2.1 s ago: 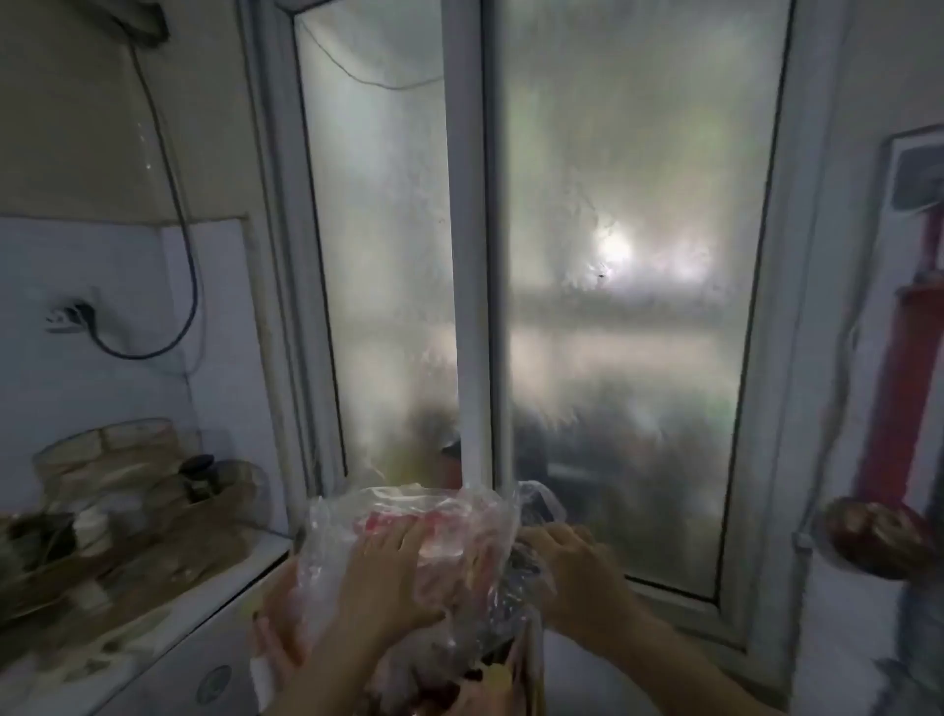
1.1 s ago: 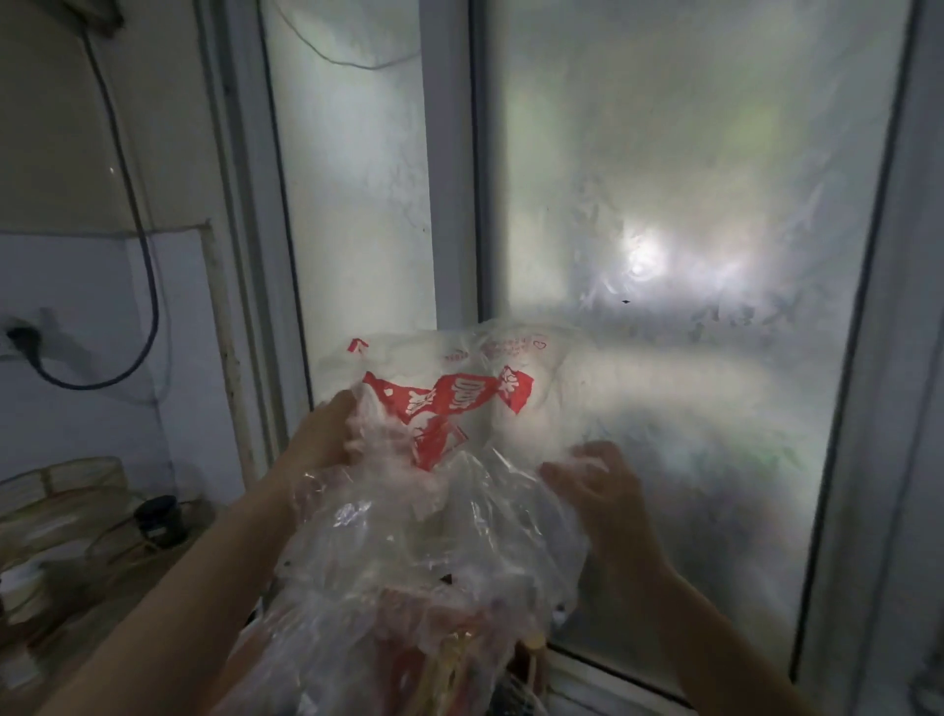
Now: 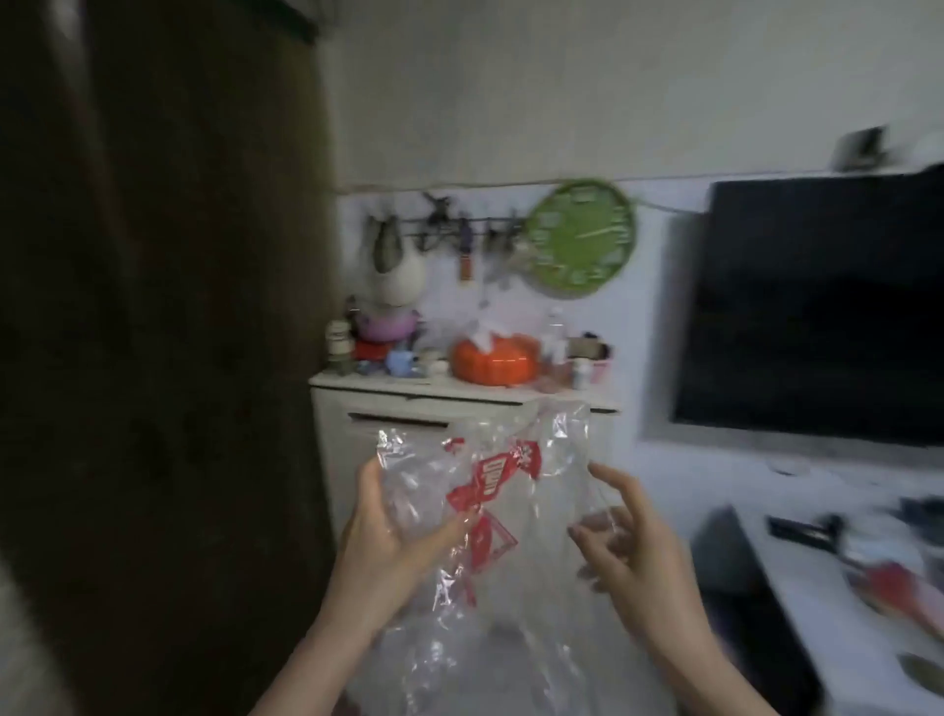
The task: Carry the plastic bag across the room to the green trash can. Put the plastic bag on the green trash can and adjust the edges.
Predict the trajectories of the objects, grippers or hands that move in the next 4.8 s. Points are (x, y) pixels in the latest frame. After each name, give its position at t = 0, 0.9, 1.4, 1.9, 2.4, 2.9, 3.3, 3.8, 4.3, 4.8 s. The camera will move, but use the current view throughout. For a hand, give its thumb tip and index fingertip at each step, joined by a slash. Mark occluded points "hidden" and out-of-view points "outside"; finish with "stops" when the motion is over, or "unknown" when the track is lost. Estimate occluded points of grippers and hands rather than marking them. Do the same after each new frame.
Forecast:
clear plastic bag with red print: (487, 561) outside outside outside outside outside outside outside outside outside
left hand: (477, 527)/(412, 448) outside outside outside outside outside outside outside outside outside
right hand: (573, 535)/(578, 473) outside outside outside outside outside outside outside outside outside

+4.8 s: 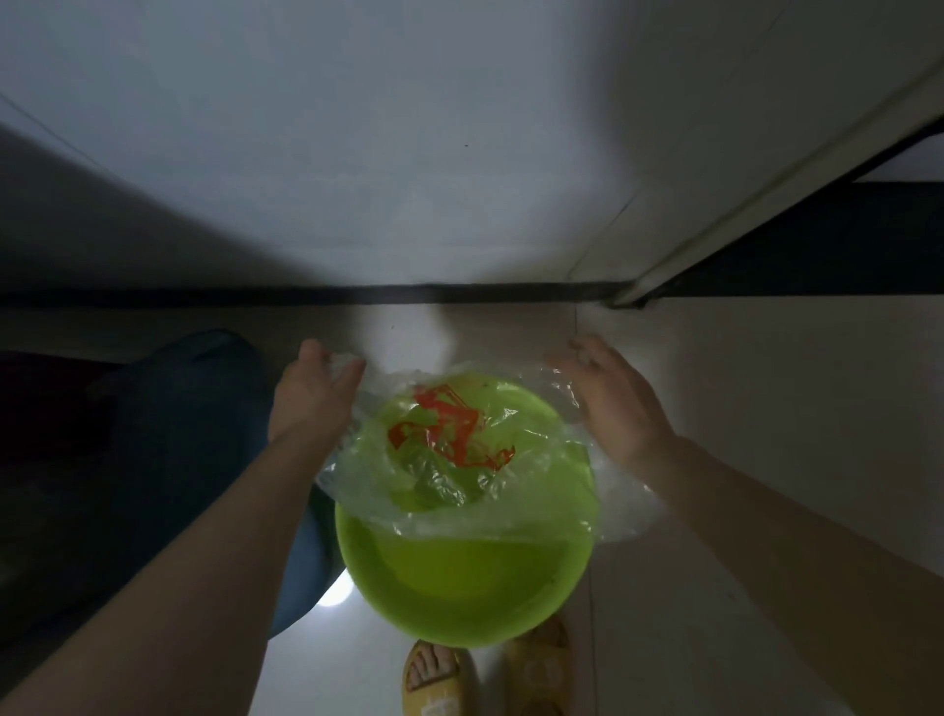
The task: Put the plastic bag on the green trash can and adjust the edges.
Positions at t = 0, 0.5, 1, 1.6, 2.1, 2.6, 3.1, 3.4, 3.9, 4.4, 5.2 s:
clear plastic bag with red print: (472, 455) (466, 464) (449, 485) (468, 508) (474, 502) (478, 508) (470, 506) (471, 506) (477, 512) (477, 511) (480, 496)
left hand: (359, 358)/(333, 363) (346, 412)/(317, 398) (432, 559)/(443, 477) (401, 715)/(413, 653) (369, 703)/(386, 624) (393, 496)/(360, 430) (382, 486)/(365, 420) (395, 521)/(330, 473) (392, 525)/(357, 494) (407, 528)/(366, 430) (441, 539)/(437, 444)
right hand: (589, 397)/(547, 353) (579, 435)/(561, 424) (522, 539)/(500, 464) (554, 670)/(538, 648) (572, 701)/(548, 667) (607, 536)/(622, 508) (580, 536)/(571, 529) (603, 454)/(592, 427) (388, 454)/(350, 445) (561, 557)/(595, 457) (517, 557)/(515, 448)

